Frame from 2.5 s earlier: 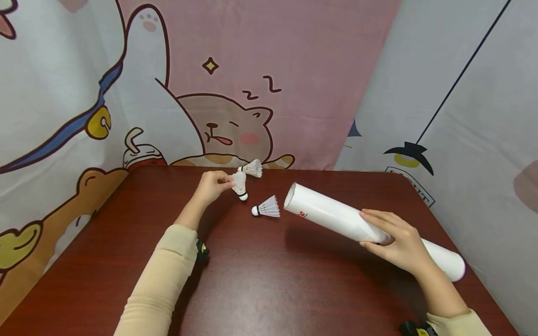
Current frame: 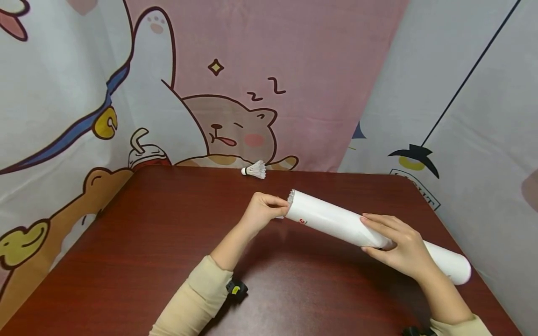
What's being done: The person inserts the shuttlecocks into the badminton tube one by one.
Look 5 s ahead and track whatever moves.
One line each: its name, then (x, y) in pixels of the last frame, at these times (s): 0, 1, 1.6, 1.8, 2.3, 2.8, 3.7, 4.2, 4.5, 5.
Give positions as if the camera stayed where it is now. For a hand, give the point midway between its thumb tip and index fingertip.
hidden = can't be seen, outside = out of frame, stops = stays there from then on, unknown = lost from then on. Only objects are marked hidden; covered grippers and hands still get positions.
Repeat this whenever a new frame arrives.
bluish-white shuttlecock: (279, 217) (279, 217) (279, 217) (279, 217) (279, 217) (268, 212) (256, 211) (264, 197) (273, 194) (287, 196)
left hand: (296, 209) (291, 205) (282, 198) (284, 198) (284, 200) (281, 202) (261, 203) (261, 192) (270, 189) (283, 196)

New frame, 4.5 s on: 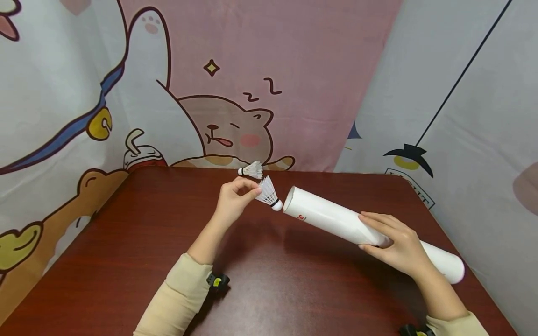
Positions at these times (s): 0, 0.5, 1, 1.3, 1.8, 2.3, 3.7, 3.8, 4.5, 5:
bluish-white shuttlecock: (268, 194) (281, 196) (284, 199) hidden hidden hidden hidden hidden hidden hidden
left hand: (266, 189) (279, 196) (288, 209) (288, 214) (287, 217) (280, 205) (260, 171) (260, 170) (262, 168) (255, 171)

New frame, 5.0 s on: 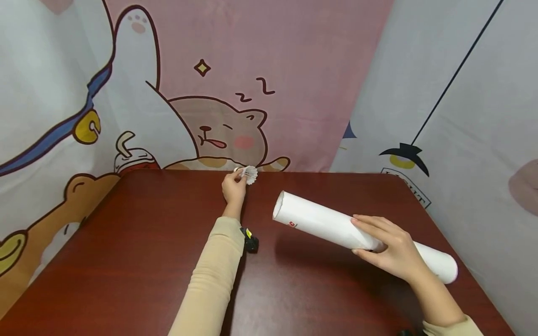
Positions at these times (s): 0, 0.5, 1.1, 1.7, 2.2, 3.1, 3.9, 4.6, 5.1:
white feather shuttlecock: (248, 175) (245, 178) (241, 183) (249, 187) (252, 200) (263, 217) (267, 218) (267, 221) hidden
left hand: (249, 173) (242, 174) (237, 180) (242, 183) (245, 195) (267, 211) (274, 218) (277, 220) (278, 222)

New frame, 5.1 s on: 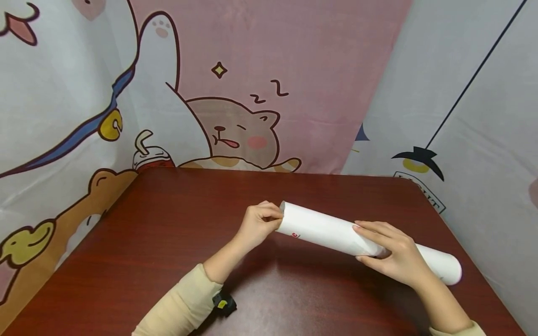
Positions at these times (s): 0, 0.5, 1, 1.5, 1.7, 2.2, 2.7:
white badminton tube: (368, 243) (368, 242) (369, 242) (381, 241) (388, 241) (400, 247) (404, 253)
left hand: (290, 220) (289, 216) (288, 213) (280, 205) (277, 202) (271, 199) (271, 199)
right hand: (364, 244) (363, 245) (365, 243) (373, 237) (375, 237) (381, 236) (381, 239)

